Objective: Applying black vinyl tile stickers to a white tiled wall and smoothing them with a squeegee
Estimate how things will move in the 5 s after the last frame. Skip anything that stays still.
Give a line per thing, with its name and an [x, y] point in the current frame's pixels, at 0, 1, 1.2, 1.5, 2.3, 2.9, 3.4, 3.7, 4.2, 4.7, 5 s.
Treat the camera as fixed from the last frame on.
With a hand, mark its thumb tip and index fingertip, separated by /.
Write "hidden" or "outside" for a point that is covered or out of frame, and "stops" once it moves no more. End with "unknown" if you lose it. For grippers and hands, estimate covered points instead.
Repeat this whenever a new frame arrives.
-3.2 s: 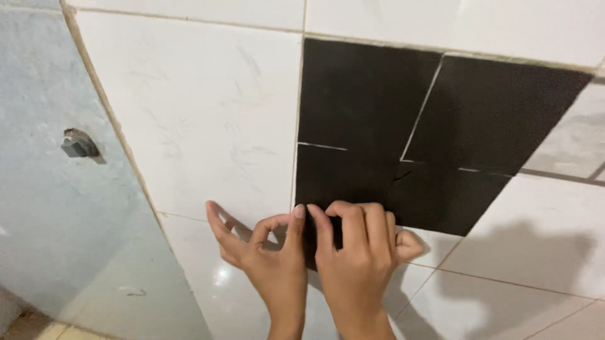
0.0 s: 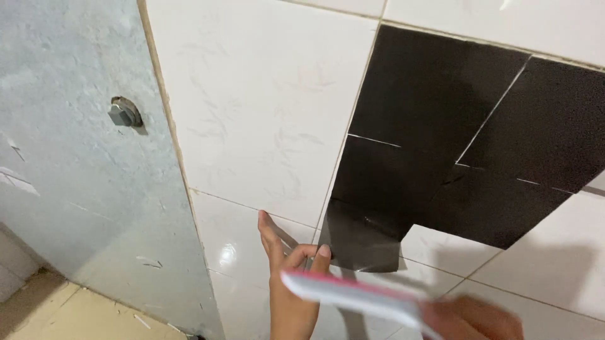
white squeegee with pink blade: [388, 304] [372, 247] [371, 251] [372, 251] [384, 238] [372, 243] [370, 254] [372, 260] [372, 251] [368, 254] [357, 262]
left hand: [326, 250]/[280, 231] [326, 245]/[329, 256] [324, 246]/[331, 255] [324, 247]/[331, 259] [324, 246]/[330, 260] [322, 245]/[328, 250] [322, 246]/[323, 253] [322, 247]/[327, 253] [319, 246]/[324, 251] [314, 245]/[320, 259] [318, 240]/[325, 249]
right hand: [428, 305]/[417, 282] [372, 241]/[368, 245] [372, 250]/[367, 244] [415, 261]/[378, 248] [419, 253]/[386, 236] [403, 237]/[380, 239] [384, 246]/[371, 250] [370, 258]/[371, 251] [415, 258]/[376, 245] [386, 258]/[367, 248] [378, 263]/[360, 259]

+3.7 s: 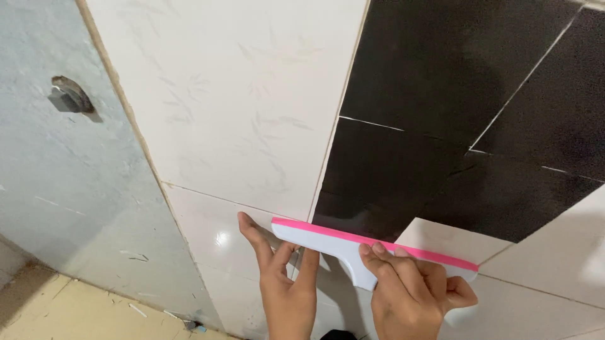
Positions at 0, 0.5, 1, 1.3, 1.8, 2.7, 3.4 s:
white squeegee with pink blade: [369, 256] [369, 247] [365, 249] [352, 257] [352, 264] [379, 241] [374, 230]
left hand: [313, 242]/[318, 248] [309, 242]/[316, 247] [304, 240]/[312, 255] [308, 234]/[317, 243] [310, 242]/[317, 248] [344, 210]/[318, 173] [336, 201]/[291, 164]
right hand: [366, 254]/[368, 246] [418, 255]/[374, 241] [384, 255]/[363, 242] [375, 258]/[355, 253] [366, 262]/[352, 258] [366, 251]/[374, 269] [365, 231]/[367, 264]

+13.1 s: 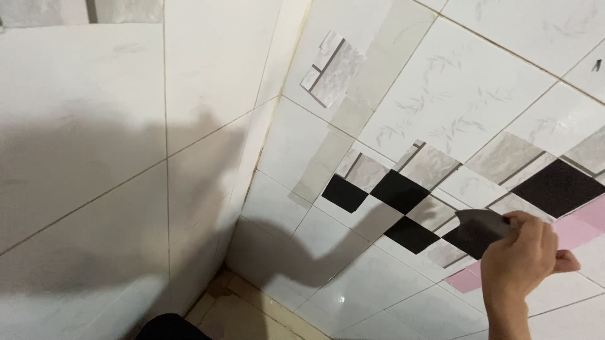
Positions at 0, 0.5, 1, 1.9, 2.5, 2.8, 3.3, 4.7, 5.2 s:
black vinyl tile sticker: [484, 227] [343, 313] outside outside outside outside outside outside outside

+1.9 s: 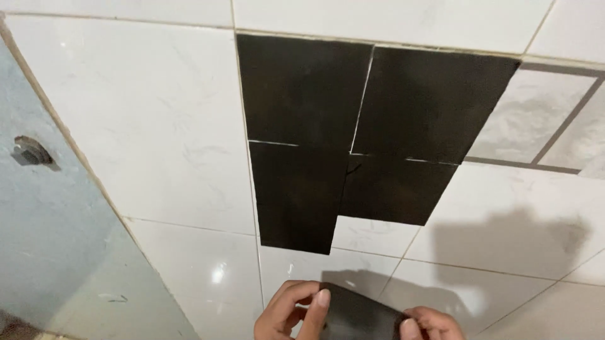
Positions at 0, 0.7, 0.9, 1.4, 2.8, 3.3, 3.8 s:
black vinyl tile sticker: [361, 319] [378, 254] [378, 250] [377, 245] stops
left hand: [326, 291]/[331, 295] [337, 228]/[339, 232] [339, 222]/[340, 227] stops
right hand: [407, 321]/[408, 317] [420, 243]/[422, 248] [417, 237]/[420, 243] [416, 232]/[414, 242] [416, 230]/[414, 240] [415, 231]/[422, 242] [417, 223]/[446, 227]

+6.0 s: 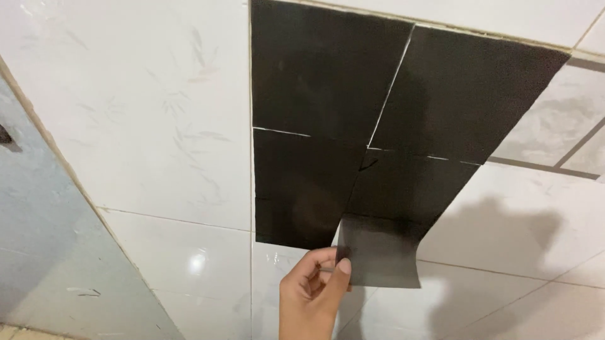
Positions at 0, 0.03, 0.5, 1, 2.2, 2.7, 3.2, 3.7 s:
white squeegee with pink blade: hidden hidden hidden [426, 270] [394, 241] [395, 249] [385, 255] [384, 263]
black vinyl tile sticker: [380, 252] [381, 252] [377, 246] [374, 267] [367, 258] [370, 260] [372, 244] [370, 246]
left hand: [346, 263]/[349, 260] [345, 262]/[350, 261] [344, 259]/[346, 266] [339, 268]/[342, 277] [342, 262]/[343, 268] [342, 265]/[340, 276] [342, 267]/[341, 268] [339, 271]/[337, 274]

